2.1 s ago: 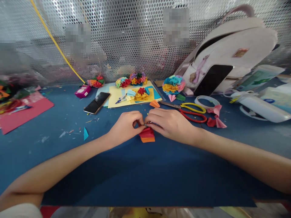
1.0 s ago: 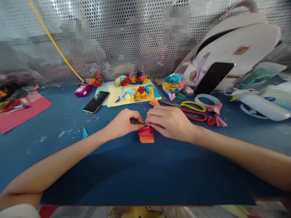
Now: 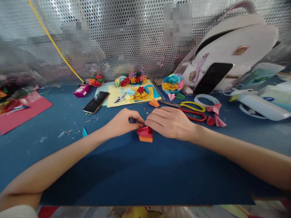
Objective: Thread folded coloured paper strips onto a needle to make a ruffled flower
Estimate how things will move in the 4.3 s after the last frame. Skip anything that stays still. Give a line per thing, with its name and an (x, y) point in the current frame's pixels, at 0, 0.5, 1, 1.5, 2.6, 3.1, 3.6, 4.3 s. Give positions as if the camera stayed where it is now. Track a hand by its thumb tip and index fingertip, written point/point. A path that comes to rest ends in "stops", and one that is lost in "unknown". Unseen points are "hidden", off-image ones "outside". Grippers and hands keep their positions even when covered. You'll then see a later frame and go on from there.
bunch of folded red, orange and blue paper petals: (145, 133) (145, 133) (146, 134) (147, 132) (144, 117) stops
left hand: (140, 125)/(145, 127) (140, 125)/(144, 127) (139, 126)/(144, 127) (141, 125)/(145, 127) (136, 122)/(137, 119) (136, 121)/(144, 108) (139, 123)/(141, 108) (140, 123)/(141, 107)
right hand: (149, 122)/(149, 123) (147, 123)/(149, 124) (149, 123)/(149, 126) (150, 121)/(151, 123) (157, 110)/(154, 112) (153, 120)/(149, 114) (154, 117)/(151, 116) (154, 117)/(150, 112)

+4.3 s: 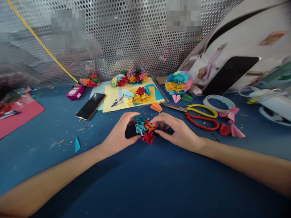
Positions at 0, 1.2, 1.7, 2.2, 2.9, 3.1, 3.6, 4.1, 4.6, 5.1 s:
bunch of folded red, orange and blue paper petals: (145, 129) (145, 140) (143, 137) (143, 137) (144, 137) (144, 137) (147, 140) (148, 145) (146, 147) (147, 144)
left hand: (139, 135)/(141, 116) (137, 127)/(146, 121) (142, 138)/(142, 116) (144, 147)/(146, 121) (142, 140)/(146, 117) (142, 141)/(147, 116) (141, 144)/(149, 113) (139, 148)/(153, 116) (143, 154)/(150, 112) (136, 139)/(132, 139)
right hand: (156, 129)/(151, 125) (156, 144)/(155, 140) (155, 141)/(153, 137) (155, 140)/(152, 135) (155, 140)/(152, 136) (155, 140)/(152, 136) (157, 138)/(152, 137) (152, 140)/(152, 137) (151, 145)/(153, 144) (154, 142)/(156, 143)

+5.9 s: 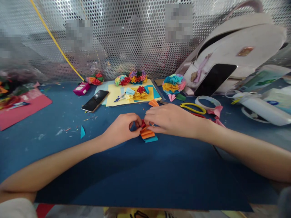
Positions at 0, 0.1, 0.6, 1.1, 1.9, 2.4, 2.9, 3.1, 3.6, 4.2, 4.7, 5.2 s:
bunch of folded red, orange and blue paper petals: (148, 132) (148, 133) (148, 135) (148, 134) (148, 136) (148, 136) (148, 138) (147, 137) (148, 137) (146, 140) (145, 139) (143, 139)

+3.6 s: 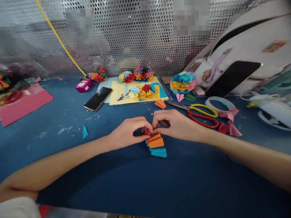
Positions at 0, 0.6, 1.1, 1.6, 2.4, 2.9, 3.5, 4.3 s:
bunch of folded red, orange and blue paper petals: (156, 143) (153, 146) (152, 144) (150, 145) (151, 145) (152, 145) (150, 147) (153, 144)
left hand: (149, 135)/(152, 135) (145, 133)/(151, 133) (146, 129)/(149, 128) (147, 130)/(148, 128) (149, 131)/(148, 132) (150, 135)/(150, 132) (150, 135)/(148, 133) (148, 132)/(148, 130)
right hand: (154, 130)/(156, 132) (155, 131)/(156, 132) (153, 131)/(156, 133) (152, 131)/(157, 132) (153, 131)/(156, 133) (155, 130)/(159, 133) (149, 129)/(153, 128) (151, 128)/(151, 127)

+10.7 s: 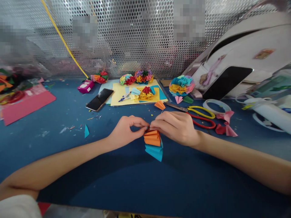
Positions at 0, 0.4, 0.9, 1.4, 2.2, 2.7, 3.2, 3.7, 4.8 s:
bunch of folded red, orange and blue paper petals: (153, 143) (155, 142) (146, 133) (142, 126) (145, 131) (149, 137) (149, 136) (150, 136) (146, 142)
thin metal needle: hidden hidden (159, 117) (157, 119) (154, 121) (152, 124) (149, 122) (150, 122) (149, 125)
left hand: (146, 128)/(150, 130) (148, 132)/(151, 130) (143, 121)/(147, 122) (139, 117)/(143, 118) (141, 119)/(144, 120) (144, 125)/(148, 125) (145, 125)/(147, 125) (144, 125)/(148, 125) (145, 125)/(146, 129)
right hand: (154, 124)/(152, 126) (154, 123)/(153, 125) (161, 115)/(156, 116) (161, 120)/(164, 122) (161, 121)/(158, 119) (158, 123)/(154, 124) (154, 121)/(153, 123) (155, 121)/(155, 125) (153, 123)/(152, 125)

